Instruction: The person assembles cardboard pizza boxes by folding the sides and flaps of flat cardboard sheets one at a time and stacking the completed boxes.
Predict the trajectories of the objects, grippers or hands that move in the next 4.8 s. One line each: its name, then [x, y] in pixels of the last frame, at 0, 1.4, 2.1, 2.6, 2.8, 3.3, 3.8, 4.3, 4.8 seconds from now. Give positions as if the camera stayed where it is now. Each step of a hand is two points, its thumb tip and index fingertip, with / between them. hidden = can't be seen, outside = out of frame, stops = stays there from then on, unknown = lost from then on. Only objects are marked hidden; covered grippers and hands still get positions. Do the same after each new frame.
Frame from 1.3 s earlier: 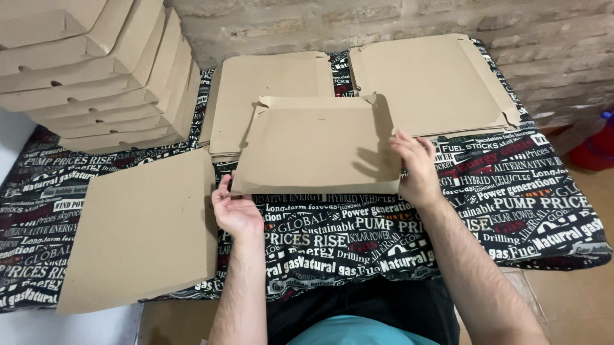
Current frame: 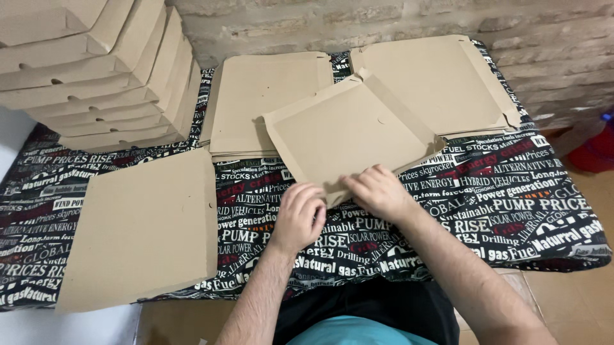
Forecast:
brown cardboard pizza box lid: [347, 137] [442, 78] [434, 84] stops
brown cardboard pizza box lid: [144, 227] [144, 227] [144, 227] [144, 227] [144, 227] [144, 227] [145, 227] [132, 228] [91, 190]
left hand: [325, 207]/[323, 206] [302, 192]/[293, 186] [302, 193]/[297, 190] [308, 197]/[305, 196] [307, 212]/[303, 206] [113, 247]/[86, 247] [104, 265]/[69, 267] [67, 268]/[38, 263] [38, 264]/[1, 262]
right hand: [346, 190]/[342, 180] [466, 113]/[472, 116] [449, 108]/[449, 130] [368, 154]/[376, 128] [371, 152]/[378, 126] [303, 192]/[298, 165] [207, 250]/[215, 219] [210, 237]/[207, 204] [220, 232]/[225, 176]

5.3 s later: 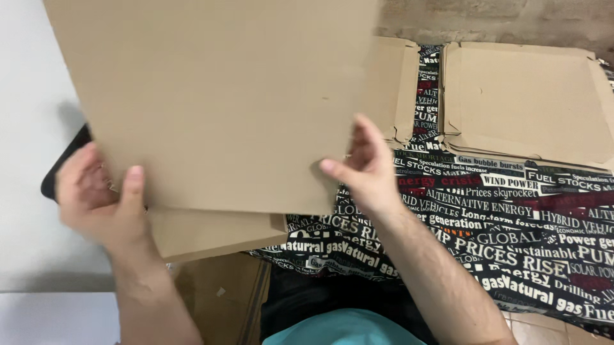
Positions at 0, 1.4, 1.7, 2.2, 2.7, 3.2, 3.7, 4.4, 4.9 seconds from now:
brown cardboard pizza box lid: [225, 86] [458, 145] [459, 146] [456, 147] [461, 146] [416, 148] [471, 136] [473, 147] [434, 144]
left hand: [135, 166]/[92, 150] [391, 201]/[392, 199] [394, 205]/[393, 203] [389, 204]/[388, 202] [379, 194]/[380, 195] [303, 163]/[303, 162] [333, 166]/[317, 149] [401, 212]/[400, 209] [310, 171]/[317, 167]
right hand: [327, 166]/[356, 117] [445, 195]/[467, 196] [443, 194]/[465, 198] [443, 195]/[469, 199] [447, 193]/[471, 199] [507, 185]/[516, 159] [459, 195]/[457, 194] [423, 208]/[416, 203] [488, 181]/[556, 169]

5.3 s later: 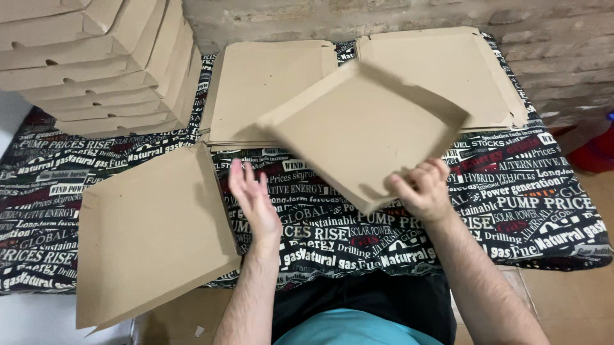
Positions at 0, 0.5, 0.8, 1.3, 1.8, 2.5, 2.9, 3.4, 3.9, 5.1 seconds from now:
brown cardboard pizza box lid: [365, 134] [382, 134] [380, 135] [335, 141] [369, 134] [370, 133] [374, 136] [444, 42] [470, 44] [428, 79]
left hand: [249, 181]/[235, 164] [338, 202]/[339, 196] [335, 200]/[331, 199] [232, 184]/[236, 181] [277, 181]/[261, 160] [340, 206]/[340, 204] [324, 208]/[322, 206] [326, 206]/[323, 198] [327, 207]/[325, 202] [327, 209]/[326, 204]
right hand: [391, 174]/[385, 176] [365, 192]/[349, 191] [363, 190]/[348, 189] [411, 163]/[432, 150] [384, 180]/[373, 182] [353, 195]/[351, 187] [403, 167]/[402, 162] [543, 69]/[541, 67] [480, 107]/[494, 101] [479, 108]/[484, 114]

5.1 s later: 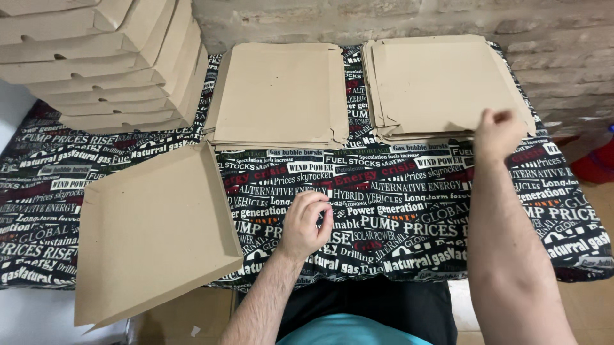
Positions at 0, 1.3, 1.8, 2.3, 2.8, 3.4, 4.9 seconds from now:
brown cardboard pizza box base: [156, 230] [156, 230] [163, 224] [153, 217] [239, 169] [345, 166] [380, 96]
left hand: [330, 210]/[329, 205] [263, 238]/[255, 234] [107, 278]/[94, 275] [77, 289]/[73, 285] [153, 244]/[137, 217] [384, 301]/[395, 247] [323, 187]/[312, 170]
right hand: [482, 114]/[487, 120] [411, 128]/[416, 123] [250, 230]/[228, 225] [248, 227]/[242, 223] [342, 165]/[324, 154] [340, 217]/[335, 197] [409, 157]/[403, 160]

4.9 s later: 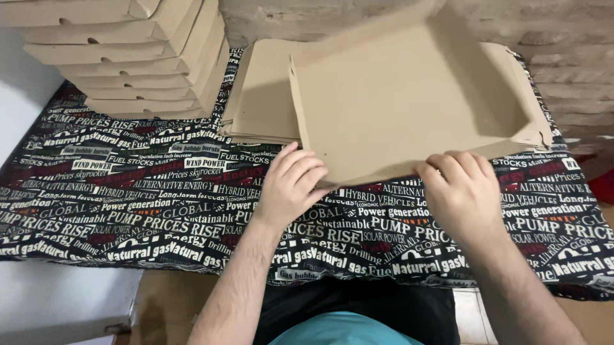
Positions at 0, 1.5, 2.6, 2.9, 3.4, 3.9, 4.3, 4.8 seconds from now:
brown cardboard pizza box base: [403, 103] [399, 147] [379, 132] [380, 130] [376, 134] [401, 103] [335, 33] [319, 67]
left hand: [336, 188]/[327, 171] [329, 181]/[333, 163] [332, 197]/[328, 193] [329, 196]/[330, 193] [319, 194]/[318, 193] [322, 197]/[315, 201] [327, 198]/[322, 204] [325, 196]/[320, 203]
right hand: [426, 165]/[419, 168] [400, 211]/[401, 211] [381, 195]/[385, 187] [343, 193]/[347, 190] [385, 179]/[381, 179] [401, 97]/[395, 92] [399, 42]/[399, 40] [327, 113]/[325, 117]

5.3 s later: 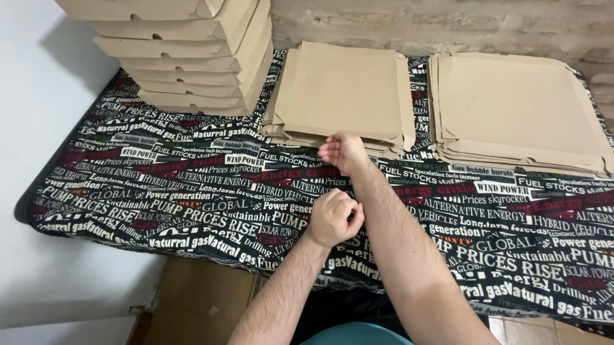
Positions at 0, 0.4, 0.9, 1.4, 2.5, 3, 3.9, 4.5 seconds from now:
left hand: [360, 201]/[354, 210] [356, 201]/[353, 210] [354, 198]/[349, 206] [356, 197]/[351, 205] [333, 104]/[321, 90] [329, 84]/[303, 68] [323, 81]/[317, 69] [219, 7]/outside
right hand: [331, 132]/[325, 139] [323, 132]/[316, 137] [325, 119]/[313, 124] [325, 134]/[320, 149] [377, 202]/[379, 195] [372, 217]/[374, 207] stops

